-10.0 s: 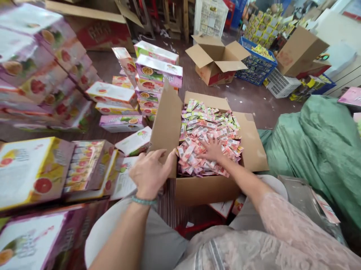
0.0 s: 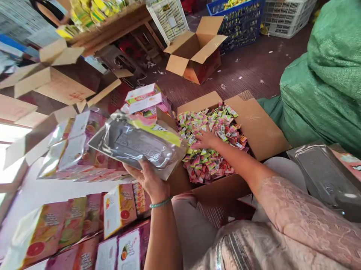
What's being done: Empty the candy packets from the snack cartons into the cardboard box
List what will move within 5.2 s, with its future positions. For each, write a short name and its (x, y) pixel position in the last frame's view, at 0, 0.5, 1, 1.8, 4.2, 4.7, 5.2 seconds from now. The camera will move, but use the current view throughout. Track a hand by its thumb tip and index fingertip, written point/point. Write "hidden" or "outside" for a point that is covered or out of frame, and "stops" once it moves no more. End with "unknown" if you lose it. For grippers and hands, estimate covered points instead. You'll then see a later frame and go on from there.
green guava snack carton: (138, 143) (120, 153) (122, 156) hidden (131, 153) (132, 152) (133, 150)
left hand: (147, 161)/(126, 154) (130, 168)/(113, 165) (127, 171)/(119, 164) unknown
right hand: (192, 148)/(195, 137) (226, 160)/(225, 150) (197, 151)/(200, 137) (203, 179)/(196, 163) (203, 134)/(206, 124) (222, 114)/(227, 108) (215, 124)/(219, 116)

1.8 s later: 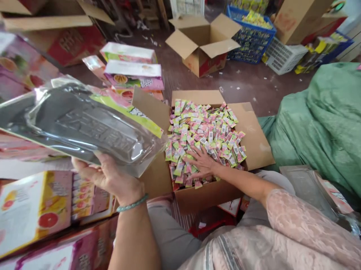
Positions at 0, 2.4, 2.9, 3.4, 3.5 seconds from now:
right hand: (189, 178)/(184, 160) (198, 130)/(202, 121) (222, 116)/(226, 112) (215, 124)/(219, 117) (201, 146)/(203, 131)

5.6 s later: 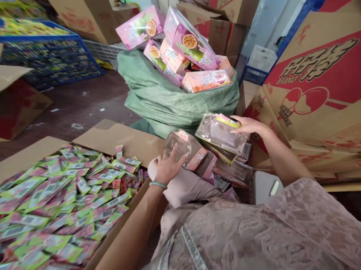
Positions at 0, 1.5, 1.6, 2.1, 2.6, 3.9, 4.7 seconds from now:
large cardboard box of candy: (71, 206) (71, 206) (71, 206) (89, 209) (74, 210) (83, 205) (88, 206)
empty peach-colored clear snack carton: (185, 150) (247, 133) (241, 147) (224, 151) (224, 151) hidden hidden
left hand: (183, 157)/(174, 147) (237, 154)/(245, 152) (227, 158)/(234, 149) unknown

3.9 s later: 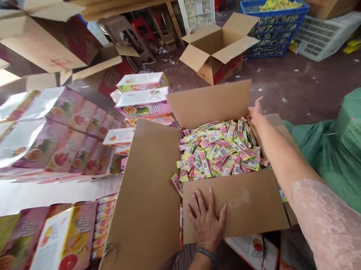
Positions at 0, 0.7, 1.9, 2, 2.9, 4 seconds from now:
large cardboard box of candy: (223, 169) (224, 173) (210, 181) (219, 180) (223, 165) (216, 128)
left hand: (219, 205)/(209, 190) (227, 166)/(216, 151) unknown

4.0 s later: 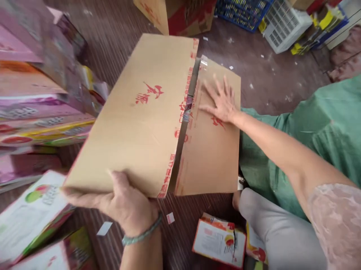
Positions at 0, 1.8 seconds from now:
large cardboard box of candy: (183, 120) (191, 136)
left hand: (127, 177)/(66, 192) (149, 196)/(160, 208)
right hand: (199, 109)/(204, 85) (202, 82)/(210, 86)

